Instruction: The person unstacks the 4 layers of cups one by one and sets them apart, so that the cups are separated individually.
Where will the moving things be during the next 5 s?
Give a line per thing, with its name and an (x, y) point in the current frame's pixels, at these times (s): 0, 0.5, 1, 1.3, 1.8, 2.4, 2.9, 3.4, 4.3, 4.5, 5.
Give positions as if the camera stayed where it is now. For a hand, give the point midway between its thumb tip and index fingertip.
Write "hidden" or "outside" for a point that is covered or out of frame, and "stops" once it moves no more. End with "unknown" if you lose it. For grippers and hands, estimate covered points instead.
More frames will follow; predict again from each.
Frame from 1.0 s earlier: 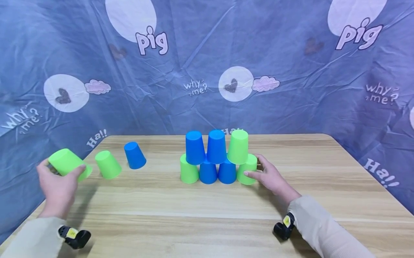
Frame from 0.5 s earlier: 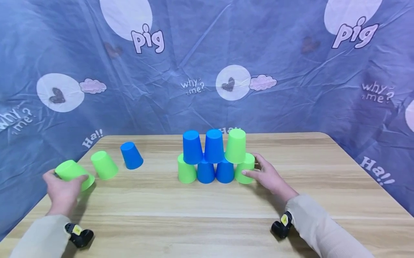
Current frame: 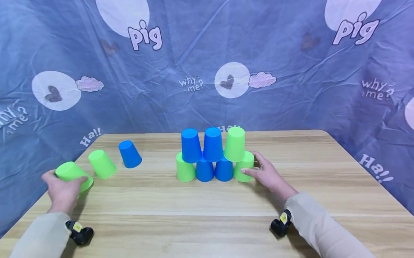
left hand: (68, 176) (70, 177) (70, 177) (65, 170) (67, 148) (102, 138) (138, 135) (168, 138) (191, 140) stops

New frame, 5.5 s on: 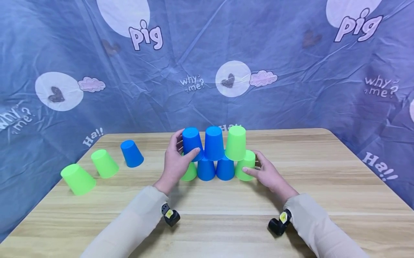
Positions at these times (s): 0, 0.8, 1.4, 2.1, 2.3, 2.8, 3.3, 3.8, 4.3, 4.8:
blue plastic cup: (193, 144) (186, 139) (173, 140) (157, 140) (152, 142) (143, 148) (133, 155) (128, 163) (127, 168) (125, 169)
left hand: (195, 138) (188, 133) unknown

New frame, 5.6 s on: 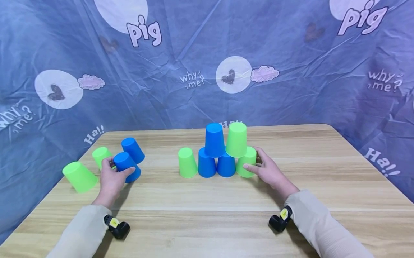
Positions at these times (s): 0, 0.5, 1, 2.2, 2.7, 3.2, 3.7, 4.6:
left hand: (123, 164) (124, 164) (123, 163) (138, 147) (161, 144) (188, 139) (208, 134) (217, 127)

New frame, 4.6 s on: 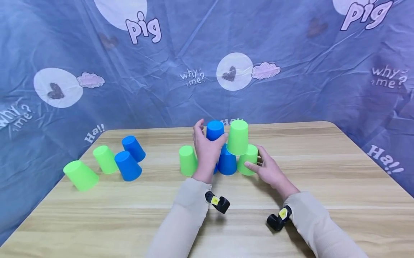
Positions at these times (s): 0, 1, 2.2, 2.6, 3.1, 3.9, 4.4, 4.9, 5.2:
blue plastic cup: (216, 135) (215, 135) (200, 143) (186, 152) (158, 159) (108, 183) (91, 188) (95, 184) (100, 181)
left hand: (218, 125) (221, 127) (207, 135) (193, 144) (163, 150) (108, 172) (90, 178) (91, 175) (96, 172)

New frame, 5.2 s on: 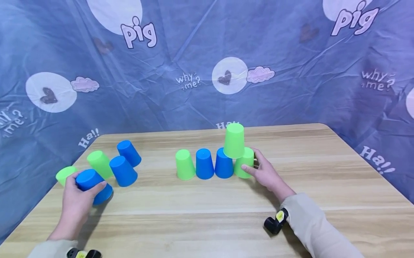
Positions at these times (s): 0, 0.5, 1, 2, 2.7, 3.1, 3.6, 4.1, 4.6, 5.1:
left hand: (90, 177) (92, 178) (93, 180) (88, 164) (142, 156) (170, 154) (200, 146) (222, 141) (236, 137) (239, 135)

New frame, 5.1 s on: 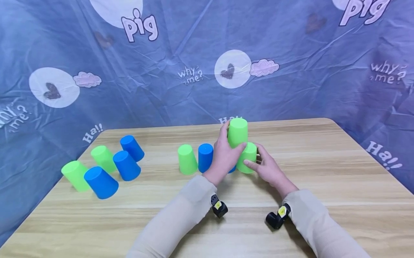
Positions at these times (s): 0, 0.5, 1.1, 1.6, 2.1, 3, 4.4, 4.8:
green plastic cup: (237, 135) (239, 135) (232, 131) (214, 124) (188, 118) (158, 126) (154, 148) (154, 150)
left hand: (242, 131) (243, 132) (236, 128) (217, 120) (191, 115) (159, 123) (153, 147) (154, 149)

